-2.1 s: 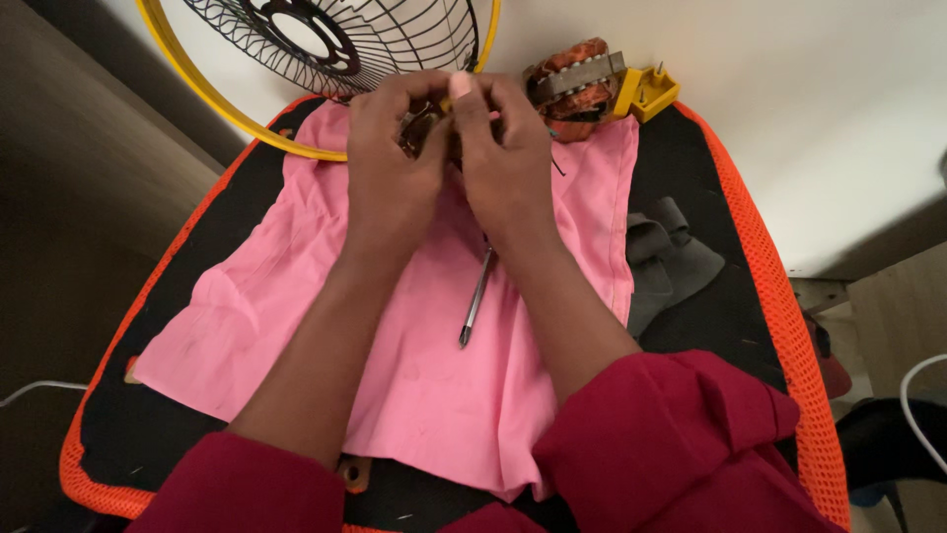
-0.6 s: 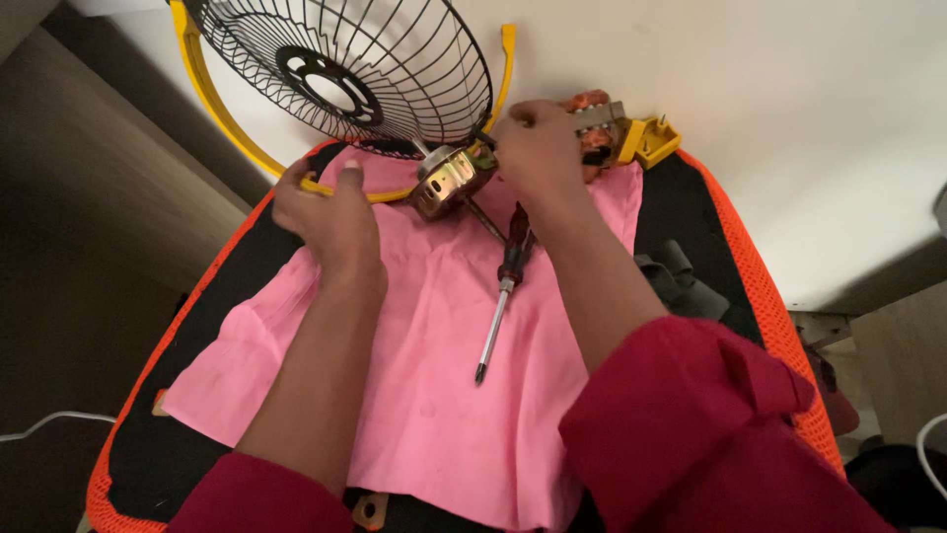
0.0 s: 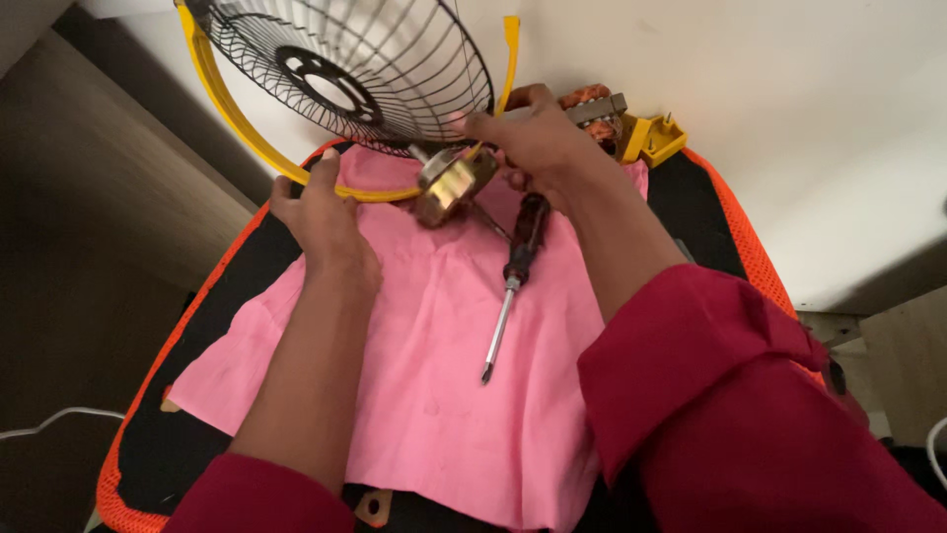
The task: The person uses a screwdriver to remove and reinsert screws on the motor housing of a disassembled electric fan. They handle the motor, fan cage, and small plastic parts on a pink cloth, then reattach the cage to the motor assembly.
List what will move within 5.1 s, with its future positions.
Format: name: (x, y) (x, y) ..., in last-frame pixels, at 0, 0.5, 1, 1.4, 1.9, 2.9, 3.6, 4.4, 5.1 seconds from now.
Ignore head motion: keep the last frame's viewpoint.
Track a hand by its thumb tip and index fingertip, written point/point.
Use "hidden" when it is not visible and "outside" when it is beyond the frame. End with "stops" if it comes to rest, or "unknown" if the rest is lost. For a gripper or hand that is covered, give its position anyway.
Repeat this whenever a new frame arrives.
black wire fan cage with yellow bracket: (333, 81) (312, 121) (300, 195) (287, 199) (270, 208) (282, 201) (290, 202) (301, 205) (311, 188)
brass-colored metal motor housing with shaft: (453, 184) (453, 184) (453, 184) (453, 184) (453, 184) (453, 184) (453, 184) (481, 161) (507, 154)
left hand: (329, 157)/(284, 171) (293, 154)/(329, 144) (297, 153)/(341, 136) (282, 150)/(327, 132) (273, 136)/(322, 115) (283, 136)/(334, 112) (293, 133)/(347, 111) (298, 155)/(356, 130) (251, 165)/(314, 123)
right hand: (455, 124)/(499, 108) (460, 149)/(480, 109) (483, 162)/(453, 118) (475, 117)/(492, 157) (462, 129)/(508, 176) (473, 147)/(444, 136) (478, 145)/(450, 136) (501, 142)/(473, 126) (511, 139)/(506, 172)

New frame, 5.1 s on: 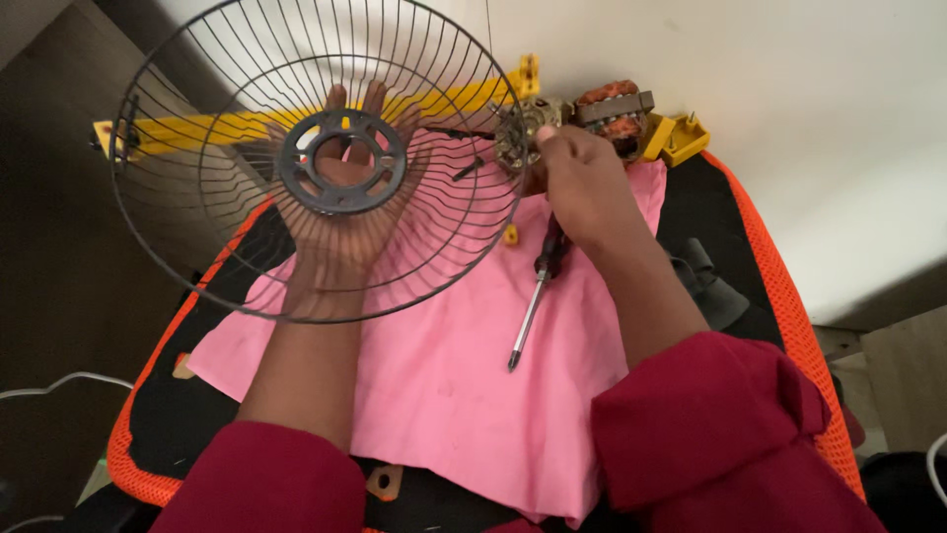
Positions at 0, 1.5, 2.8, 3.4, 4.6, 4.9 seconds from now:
black wire fan cage with yellow bracket: (334, 157) (374, 145) (432, 117) (406, 102) (274, 37) (284, 25)
brass-colored metal motor housing with shaft: (528, 136) (508, 118) (535, 119) stops
left hand: (269, 129)/(337, 89) (219, 134)/(306, 101) (306, 142)/(327, 135) (272, 136)/(306, 143) (266, 152)/(296, 141) (289, 149)/(288, 147)
right hand: (542, 119)/(531, 154) (543, 156)/(560, 89) outside (652, 39)/(606, 49) (452, 146)/(454, 123) (400, 96)/(424, 85)

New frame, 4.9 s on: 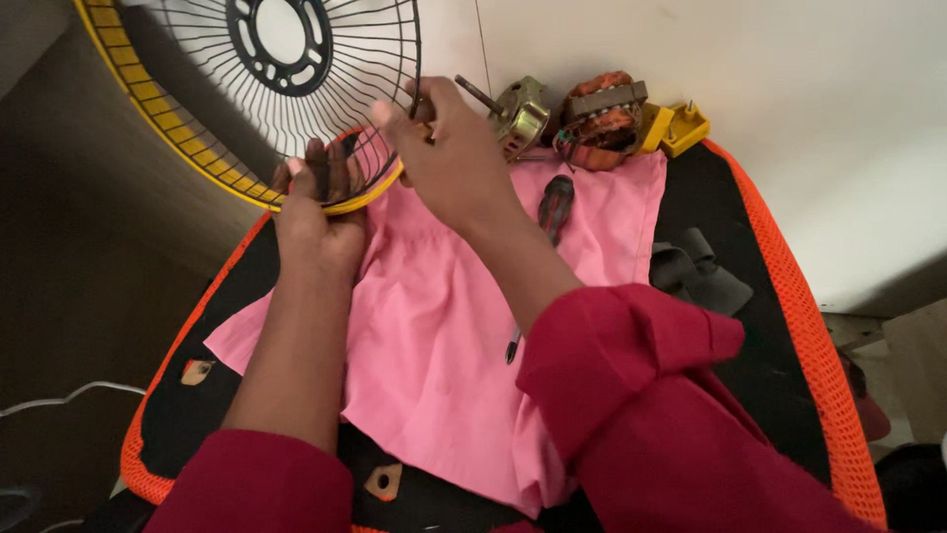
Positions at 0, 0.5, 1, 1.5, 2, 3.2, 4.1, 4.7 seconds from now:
black wire fan cage with yellow bracket: (274, 52) (257, 61) (265, 86) (264, 83) (268, 82) (268, 84) (251, 91) (321, 95)
screwdriver with red and black handle: (550, 230) (550, 230) (520, 258) (509, 193) (521, 138) (505, 131) (480, 121) (444, 135)
left hand: (289, 165)/(289, 163) (368, 147)/(391, 127) (380, 159)/(394, 150) (379, 156)/(394, 162) (379, 154)/(393, 160) (377, 158)/(389, 167) (368, 158)/(388, 167) (376, 165)/(387, 172)
right hand: (376, 107)/(403, 96) (389, 129)/(399, 125) (534, 177)/(566, 166) (553, 134)/(553, 139) (585, 114)/(617, 101) (574, 104)/(613, 76) (536, 88)/(602, 59) (522, 99)/(569, 62)

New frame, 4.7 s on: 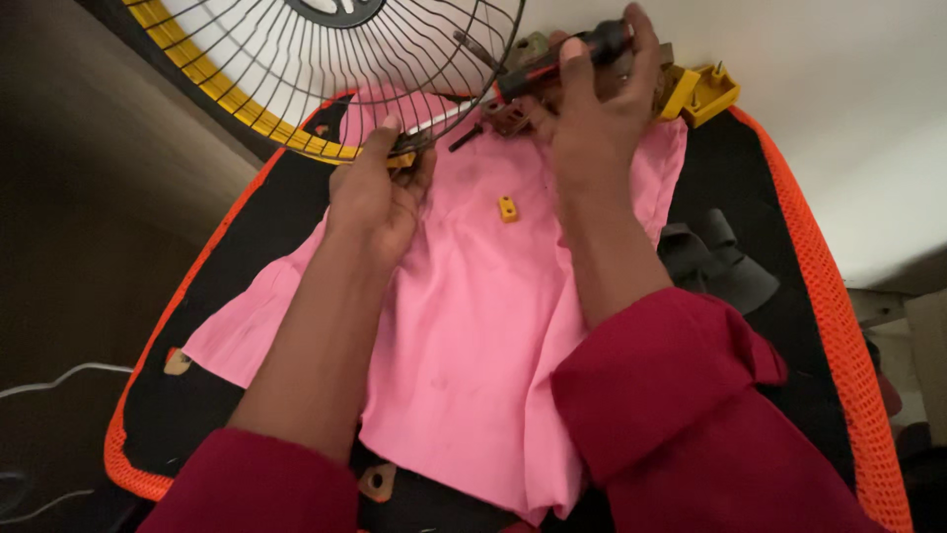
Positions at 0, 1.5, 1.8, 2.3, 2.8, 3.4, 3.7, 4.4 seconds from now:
black wire fan cage with yellow bracket: (326, 33) (314, 17) (315, 10) (318, 14) (314, 13) (263, 15) (263, 16) (283, 3)
screwdriver with red and black handle: (511, 89) (543, 86) (542, 86) (541, 88) (540, 104) (544, 102) (548, 97) (541, 102)
right hand: (572, 48)/(630, 3) (612, 44)/(680, 4) (614, 47)/(677, 6) (609, 44)/(677, 0) (607, 60)/(663, 34) (612, 68)/(666, 44) (611, 62)/(671, 27) (621, 49)/(655, 22)

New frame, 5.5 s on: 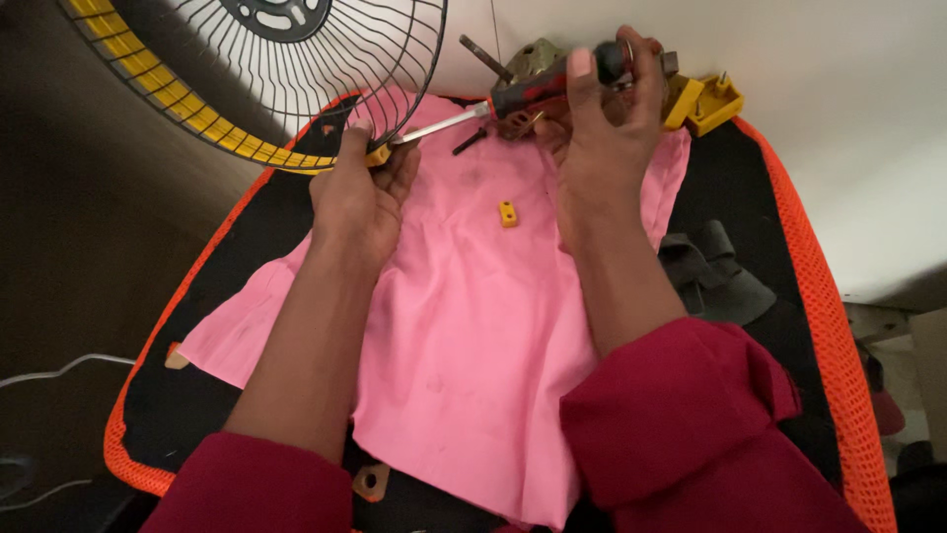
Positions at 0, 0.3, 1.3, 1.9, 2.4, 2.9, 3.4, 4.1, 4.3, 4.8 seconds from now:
black wire fan cage with yellow bracket: (271, 36) (270, 24) outside outside outside stops
left hand: (360, 123)/(375, 133) (361, 122)/(375, 132) (380, 122)/(387, 135) stops
right hand: (578, 68)/(619, 37) (583, 72)/(621, 33) (601, 73)/(642, 26) (599, 75)/(631, 46) (590, 81)/(623, 55) (585, 78)/(622, 49) (588, 74)/(622, 40) (589, 72)/(617, 50) (591, 81)/(625, 51) (595, 88)/(621, 77)

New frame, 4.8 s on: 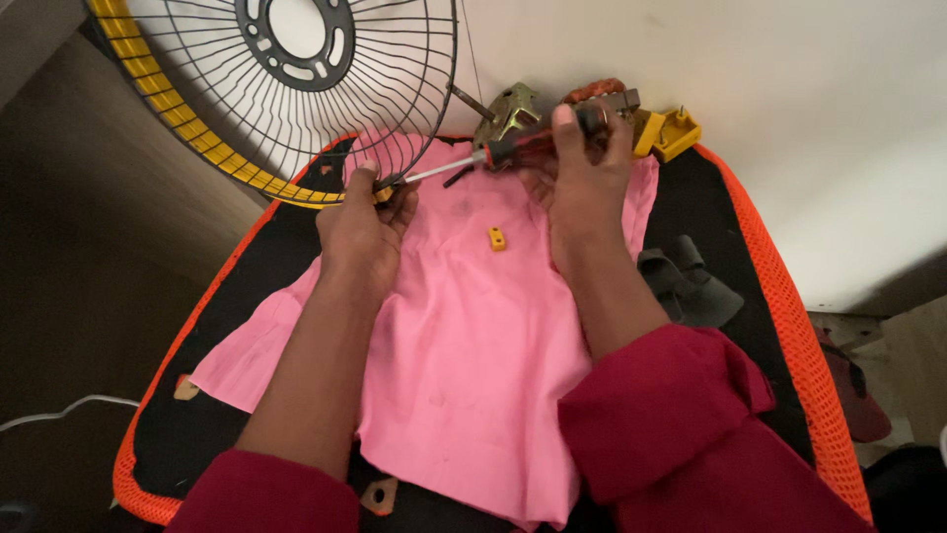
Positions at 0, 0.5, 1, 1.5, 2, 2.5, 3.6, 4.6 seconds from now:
black wire fan cage with yellow bracket: (289, 47) (290, 60) (290, 64) (289, 61) (287, 60) (287, 61) (291, 74) (289, 52)
right hand: (567, 125)/(590, 115) (566, 120)/(597, 93) (571, 125)/(594, 103) (559, 130)/(579, 132) (572, 103)/(572, 125) (585, 103)/(582, 116) (576, 112)/(577, 124) (582, 120)/(583, 123)

